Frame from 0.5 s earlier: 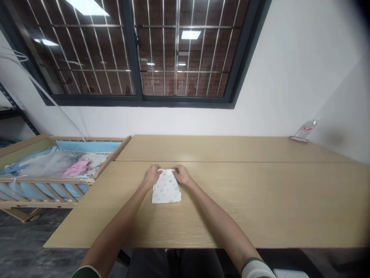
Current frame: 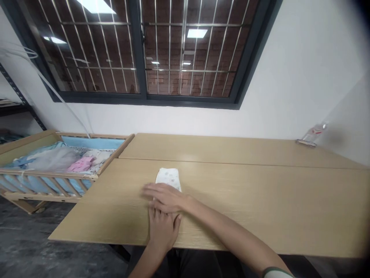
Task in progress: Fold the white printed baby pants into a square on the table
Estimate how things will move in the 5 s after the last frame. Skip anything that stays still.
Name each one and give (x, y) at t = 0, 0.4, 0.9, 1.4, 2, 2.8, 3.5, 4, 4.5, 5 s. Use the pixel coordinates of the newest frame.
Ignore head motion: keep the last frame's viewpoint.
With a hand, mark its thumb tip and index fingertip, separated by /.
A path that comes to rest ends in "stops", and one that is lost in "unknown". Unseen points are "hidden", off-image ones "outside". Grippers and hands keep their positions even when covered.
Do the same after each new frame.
white printed baby pants: (168, 182) (168, 182) (168, 182) (168, 182) (172, 190) (176, 182) (178, 180) (178, 180) (178, 180) (177, 183)
left hand: (178, 215)/(171, 204) (177, 214)/(171, 201) (176, 215)/(171, 199) (160, 202)/(164, 200) (156, 203)/(161, 202) (165, 176)/(167, 176) (182, 185)/(178, 170) (179, 184)/(174, 173) (178, 184)/(173, 173) (172, 191)/(174, 178)
right hand: (151, 202)/(142, 191) (158, 195)/(152, 186) (162, 180)/(158, 171) (171, 180)/(168, 178) (181, 207)/(177, 203) (185, 174)/(184, 176) (172, 190)/(171, 174) (176, 187)/(173, 174) (182, 183)/(186, 170) (186, 189)/(182, 173)

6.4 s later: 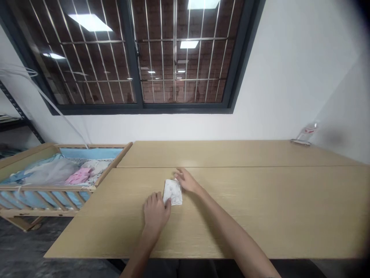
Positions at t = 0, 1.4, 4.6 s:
white printed baby pants: (173, 192) (172, 193) (101, 275)
left hand: (169, 199)/(163, 196) (176, 211)/(170, 198) (45, 253)/(53, 245)
right hand: (175, 175)/(175, 169) (174, 184)/(173, 174) (145, 245)/(141, 248)

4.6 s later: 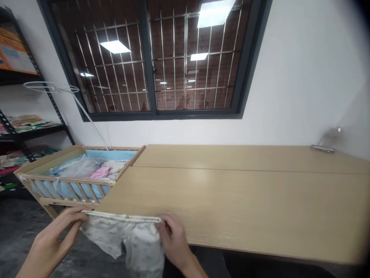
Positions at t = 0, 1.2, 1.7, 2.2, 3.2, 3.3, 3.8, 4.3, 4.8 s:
white printed baby pants: (126, 238) (187, 203) (186, 200) (186, 196) (170, 203) (170, 203) (168, 200) (169, 195) (169, 195)
left hand: (87, 217)/(92, 213) (178, 181)/(174, 175) (197, 192)/(193, 189) (227, 229)/(222, 233) (157, 226)/(155, 238) (155, 225)/(155, 237) (155, 225)/(153, 229) (169, 247)/(169, 234) (169, 244)/(170, 228)
right hand: (159, 222)/(156, 225) (198, 179)/(195, 175) unknown

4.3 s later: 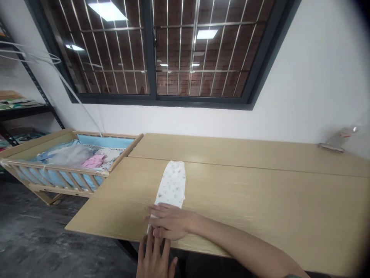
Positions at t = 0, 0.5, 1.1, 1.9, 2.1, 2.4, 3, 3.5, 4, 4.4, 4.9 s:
white printed baby pants: (171, 196) (171, 196) (171, 196) (176, 211) (180, 207) (180, 191) (178, 183) (179, 185) stops
left hand: (168, 251)/(167, 236) (167, 247)/(169, 230) (157, 233)/(159, 226) (148, 257)/(160, 256) (153, 240)/(163, 236) (167, 175)/(170, 175) (176, 167)/(174, 163) (185, 207)/(178, 195) (182, 209)/(177, 196) (177, 205)/(175, 194) (162, 200)/(165, 198)
right hand: (154, 234)/(143, 218) (168, 172)/(166, 165) (174, 187)/(170, 183) (188, 259)/(176, 251) (193, 246)/(184, 235) (190, 179)/(187, 176) (187, 168)/(184, 168) (165, 188)/(160, 178) (170, 185)/(165, 176) (174, 174)/(171, 165) (184, 205)/(181, 200)

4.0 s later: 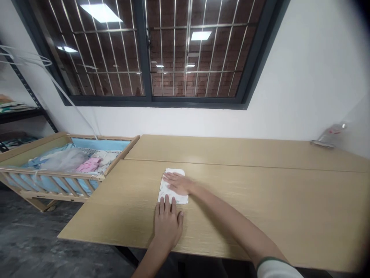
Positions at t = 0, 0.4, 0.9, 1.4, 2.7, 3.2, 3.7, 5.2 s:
left hand: (179, 211)/(174, 198) (174, 208)/(172, 196) (159, 202)/(162, 200) (160, 201)/(164, 202) (183, 190)/(177, 176) (175, 193)/(169, 178) (173, 194)/(174, 180) (184, 199)/(174, 187)
right hand: (167, 187)/(161, 178) (171, 175)/(167, 166) (181, 207)/(178, 202) (189, 206)/(184, 203) (176, 190)/(174, 176) (182, 187)/(184, 174) (185, 194)/(181, 180) (178, 175)/(175, 166)

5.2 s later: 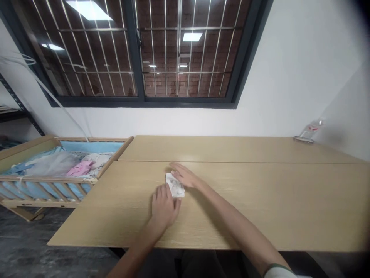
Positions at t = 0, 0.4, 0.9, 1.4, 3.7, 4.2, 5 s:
white printed baby pants: (175, 186) (174, 184) (174, 184) (175, 185) outside (126, 252) (180, 211)
left hand: (179, 196)/(169, 185) (188, 210)/(179, 199) (184, 207)/(177, 196) (169, 183)/(163, 185) unknown
right hand: (172, 173)/(169, 165) (169, 199)/(160, 190) (172, 178)/(168, 169) (177, 176)/(178, 173) outside (173, 220)/(176, 213) (195, 176)/(191, 175)

